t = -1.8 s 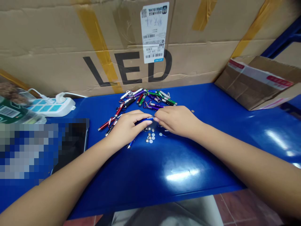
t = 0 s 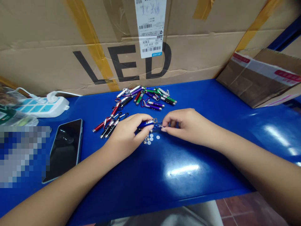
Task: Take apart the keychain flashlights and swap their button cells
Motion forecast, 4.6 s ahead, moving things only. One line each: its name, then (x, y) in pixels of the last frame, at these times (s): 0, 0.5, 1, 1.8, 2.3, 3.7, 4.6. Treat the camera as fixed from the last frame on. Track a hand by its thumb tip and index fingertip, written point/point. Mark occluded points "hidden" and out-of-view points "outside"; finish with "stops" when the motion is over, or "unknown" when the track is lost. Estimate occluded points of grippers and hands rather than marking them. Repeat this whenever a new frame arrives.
blue keychain flashlight with silver cap: (146, 124) (144, 118) (143, 117) (139, 120) (140, 118) (145, 122) (149, 127)
blue carabiner clip: (159, 126) (157, 121) (158, 122) (156, 126) (155, 124) (156, 118) (155, 121)
left hand: (151, 125)/(153, 122) (151, 118)/(151, 116) (148, 119)/(149, 116) (148, 121)/(147, 123) (152, 119)/(146, 130) (149, 124)/(147, 124) (149, 128)/(144, 127)
right hand: (163, 129)/(164, 129) (156, 125)/(153, 121) (160, 124)/(158, 124) (156, 124)/(158, 124) (155, 122)/(159, 122) (160, 116)/(168, 130) (157, 120)/(167, 132)

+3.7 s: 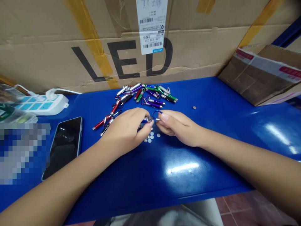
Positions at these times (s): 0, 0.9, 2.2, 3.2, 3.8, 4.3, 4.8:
blue keychain flashlight with silver cap: (145, 120) (149, 125) (152, 125) (150, 124) (150, 124) (148, 123) (144, 122)
left hand: (150, 122)/(148, 122) (150, 126)/(145, 125) (149, 126)/(148, 116) (146, 127)/(145, 111) (147, 126)/(145, 110) (150, 124)/(145, 107) (143, 123)/(144, 112)
right hand: (161, 114)/(169, 128) (158, 118)/(168, 130) (157, 124)/(159, 121) (155, 122)/(158, 118) (155, 121)/(157, 118) (155, 119)/(156, 119) (158, 125)/(160, 123)

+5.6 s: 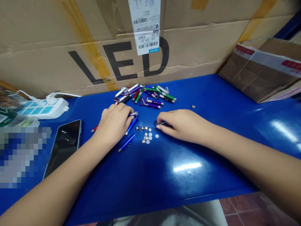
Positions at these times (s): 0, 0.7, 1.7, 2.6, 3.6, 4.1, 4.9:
blue keychain flashlight with silver cap: (131, 114) (125, 109) stops
blue carabiner clip: (135, 114) (132, 108) stops
blue flashlight barrel without cap: (131, 126) (132, 125) (139, 112) (141, 111) (141, 114) (140, 114) (140, 111)
silver button cell: (150, 129) (150, 129) hidden (151, 120) (143, 105) hidden hidden
left hand: (132, 116)/(132, 113) (134, 125)/(129, 125) (139, 116)/(138, 109) (140, 116)/(141, 109) (142, 117)/(143, 110) (140, 117)/(141, 110) (137, 114)/(140, 108)
right hand: (159, 126)/(160, 125) (157, 128)/(156, 125) (152, 130)/(154, 129) (153, 122)/(149, 121) (152, 109)/(143, 108) (150, 128)/(150, 124) (150, 110)/(147, 103)

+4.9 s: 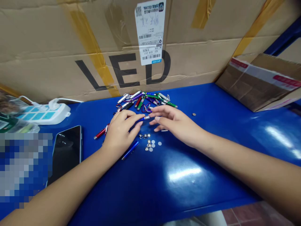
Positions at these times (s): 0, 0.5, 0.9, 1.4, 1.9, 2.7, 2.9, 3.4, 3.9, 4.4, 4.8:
blue flashlight barrel without cap: (143, 119) (149, 118) (151, 123) (146, 118) (144, 115) (147, 118) (148, 119) (150, 119) (152, 122) (150, 121) (147, 123)
left hand: (140, 122)/(144, 116) (145, 125)/(152, 119) (145, 125)/(150, 118) (139, 120)/(140, 116) (139, 119)/(134, 117) (143, 122)/(137, 120) (143, 122)/(138, 120) (146, 124)/(145, 119) (148, 128)/(147, 126) (148, 127)/(147, 125) (146, 128)/(145, 124)
right hand: (154, 119)/(151, 111) (153, 120)/(149, 118) (153, 121)/(149, 119) (157, 125)/(152, 114) (161, 122)/(159, 116) (161, 120)/(158, 117) (160, 118)/(156, 115) (157, 117)/(160, 117) (159, 117)/(157, 117) (160, 119)/(155, 118) (161, 122)/(158, 115)

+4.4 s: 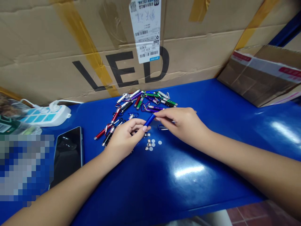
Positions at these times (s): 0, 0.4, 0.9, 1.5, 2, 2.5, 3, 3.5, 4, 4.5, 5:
blue flashlight barrel without cap: (150, 120) (146, 122) (144, 119) (147, 121) (144, 120) (139, 127) (144, 128) (144, 129) (146, 131) (146, 129) (143, 122)
silver button cell: (149, 134) (149, 134) (149, 135) (154, 120) (157, 115) (156, 117) (151, 127) (149, 128) (151, 129) (150, 127) hidden
left hand: (147, 127)/(146, 124) (146, 127)/(145, 123) (144, 125)/(142, 120) (145, 127)/(143, 120) (144, 127)/(142, 118) (145, 129)/(148, 122) (145, 128)/(148, 124) (146, 130)/(149, 127) (146, 131)/(149, 129) (145, 129)/(149, 126) (145, 127)/(145, 122)
right hand: (159, 118)/(154, 117) (160, 121)/(157, 114) (151, 136)/(149, 135) (156, 121)/(153, 121) (161, 115)/(159, 116) (160, 117)/(158, 118) (156, 127)/(152, 128) (155, 129)/(150, 128) (157, 131)/(156, 131) (157, 132)/(156, 130) (157, 141)/(153, 138)

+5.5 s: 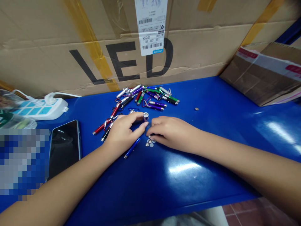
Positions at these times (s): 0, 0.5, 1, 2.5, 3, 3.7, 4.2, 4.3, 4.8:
blue flashlight barrel without cap: (144, 118) (144, 115) (137, 109) (146, 117) (148, 124) (146, 124) (142, 114) (141, 113) (135, 108)
silver button cell: (150, 136) (160, 113) (161, 108) (170, 105) (159, 119) (154, 120) hidden hidden hidden
left hand: (146, 123)/(146, 118) (146, 122)/(146, 116) (141, 117)/(142, 108) (146, 123)/(146, 117) (149, 127)/(151, 122) (148, 126)/(150, 121) (143, 120)/(144, 114) (143, 119)/(144, 113) (139, 115)/(139, 108)
right hand: (153, 135)/(150, 138) (160, 116)/(160, 115) (163, 110)/(163, 109) (169, 107)/(169, 107) (162, 122)/(159, 122) (161, 127)/(155, 122) (166, 116)/(162, 112) (166, 120)/(166, 116) (144, 133)/(146, 127)

